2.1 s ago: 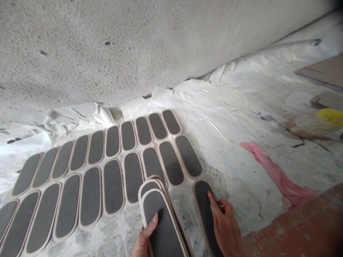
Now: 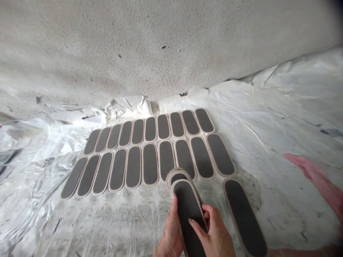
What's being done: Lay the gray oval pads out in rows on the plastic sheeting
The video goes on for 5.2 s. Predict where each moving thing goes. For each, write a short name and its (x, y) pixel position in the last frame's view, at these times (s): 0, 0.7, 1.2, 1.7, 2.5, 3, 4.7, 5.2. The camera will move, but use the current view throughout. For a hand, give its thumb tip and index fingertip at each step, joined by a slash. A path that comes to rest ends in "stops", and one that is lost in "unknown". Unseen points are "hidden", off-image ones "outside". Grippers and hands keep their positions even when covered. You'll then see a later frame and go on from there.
stack of gray oval pads: (186, 213) (177, 208) (178, 214) (200, 214) (206, 214) (206, 218) (167, 223) (158, 229)
gray oval pad: (190, 218) (200, 218) (222, 220) (222, 216) (223, 217) (223, 219) (217, 220) (217, 220)
gray oval pad: hidden hidden hidden hidden hidden hidden (182, 224) (194, 221)
left hand: (175, 194)/(200, 205) (180, 200)/(183, 201) (175, 208)/(178, 208) (194, 210)/(204, 209) (198, 205)/(205, 205) (197, 203)/(207, 204) (171, 222)/(173, 218) (158, 225)/(158, 224)
right hand: (194, 218)/(199, 208) (207, 210)/(208, 219) (225, 209)/(229, 218) (226, 206)/(228, 205) (227, 208)/(231, 203) (227, 209)/(229, 208) (188, 209)/(192, 213) (196, 190)/(196, 188)

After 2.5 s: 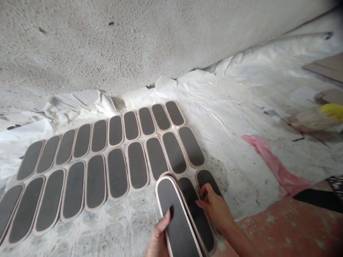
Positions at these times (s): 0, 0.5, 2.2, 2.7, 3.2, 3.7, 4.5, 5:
stack of gray oval pads: (178, 217) (179, 221) (138, 241) (126, 254) outside outside outside outside
gray oval pad: hidden hidden (159, 233) (172, 225) stops
left hand: (168, 211)/(179, 204) (167, 209)/(180, 204) (140, 241)/(147, 229) (124, 252)/(128, 245) outside/(140, 249) (143, 253)/(155, 238) (138, 256)/(151, 237) (141, 254)/(150, 233)
right hand: (200, 200)/(203, 195) (200, 201)/(201, 201) (157, 220)/(163, 221) (166, 194)/(168, 190) (163, 196)/(162, 191) (166, 196)/(162, 190) (162, 195)/(162, 191) (163, 193)/(165, 188)

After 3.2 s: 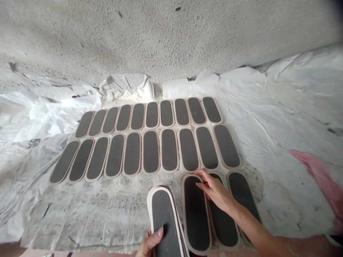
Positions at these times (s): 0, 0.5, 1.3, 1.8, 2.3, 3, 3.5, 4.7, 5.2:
stack of gray oval pads: (166, 224) (181, 232) (181, 232) (182, 229) (185, 232) (186, 228) (188, 221) (145, 226) (130, 242)
gray oval pad: (196, 213) (197, 212) (198, 214) (200, 213) (199, 210) (197, 210) (196, 203) (193, 215) (193, 215)
left hand: (161, 226)/(170, 220) (177, 224)/(184, 217) (174, 224)/(181, 214) (179, 223)/(179, 210) (180, 223)/(180, 215) (180, 224)/(183, 221) (182, 225)/(186, 222) (142, 218)/(147, 216) (123, 231)/(138, 228)
right hand: (198, 183)/(196, 178) (200, 184)/(195, 177) (199, 181)/(197, 178) (202, 180)/(200, 176) (201, 181)/(198, 177) (201, 182)/(195, 178) (202, 185)/(193, 176) (176, 182)/(182, 186) (173, 185)/(170, 176)

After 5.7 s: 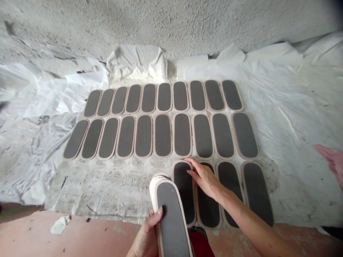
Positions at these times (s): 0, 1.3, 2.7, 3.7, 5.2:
stack of gray oval pads: (171, 218) (161, 213) (133, 232) (147, 225) (127, 225)
gray oval pad: (184, 193) (178, 189) stops
gray oval pad: hidden (167, 212) (156, 194) (159, 190) (143, 195)
left hand: (163, 206)/(171, 198) (154, 204)/(158, 202) (124, 219)/(135, 211) (137, 214)/(146, 209) (117, 225)/(128, 217)
right hand: (191, 170)/(184, 161) (167, 187)/(171, 183) (159, 169)/(157, 164) (165, 168)/(160, 163) (131, 203)/(141, 201)

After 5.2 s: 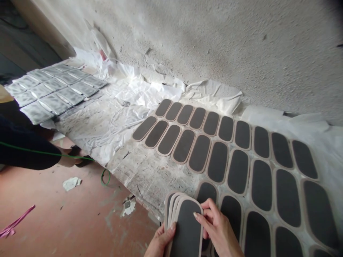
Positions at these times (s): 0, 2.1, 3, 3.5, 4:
stack of gray oval pads: (182, 227) (161, 217) (166, 211) (148, 198) (141, 185)
gray oval pad: (188, 230) (182, 198) (184, 198) (179, 196) (179, 196)
gray oval pad: hidden hidden hidden (154, 201) (151, 194)
left hand: (175, 221)/(180, 220) (155, 216)/(165, 211) (159, 204)/(161, 202) (148, 189)/(151, 186) (139, 179)/(146, 183)
right hand: (197, 210)/(202, 213) (199, 181)/(190, 173) (192, 185)/(188, 174) (166, 176)/(170, 184) (160, 170)/(163, 180)

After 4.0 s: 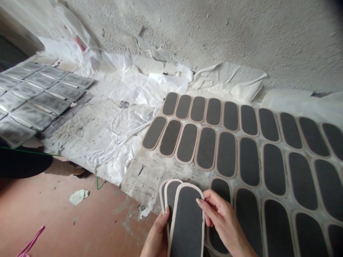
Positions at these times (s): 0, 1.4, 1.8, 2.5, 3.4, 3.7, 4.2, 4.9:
stack of gray oval pads: (170, 211) (177, 224) (180, 220) hidden hidden hidden hidden hidden
gray oval pad: (188, 223) (196, 204) (196, 203) (192, 204) stops
gray oval pad: hidden hidden hidden (176, 220) (172, 196) (173, 195) (175, 192) (168, 198)
gray oval pad: hidden hidden hidden (160, 204) (149, 219) (153, 221) (155, 212) (145, 186)
left hand: (168, 206)/(174, 203) (167, 217)/(177, 216) (169, 215)/(176, 215) (158, 208)/(168, 205) (143, 205)/(151, 202) (147, 207)/(153, 202) (148, 206)/(154, 206) (135, 196)/(137, 203)
right hand: (199, 195)/(204, 206) (208, 180)/(206, 175) (209, 181)/(204, 175) (184, 191)/(187, 198) (179, 168)/(181, 170) (180, 168)/(182, 169) (186, 172)/(178, 165) (159, 159)/(161, 160)

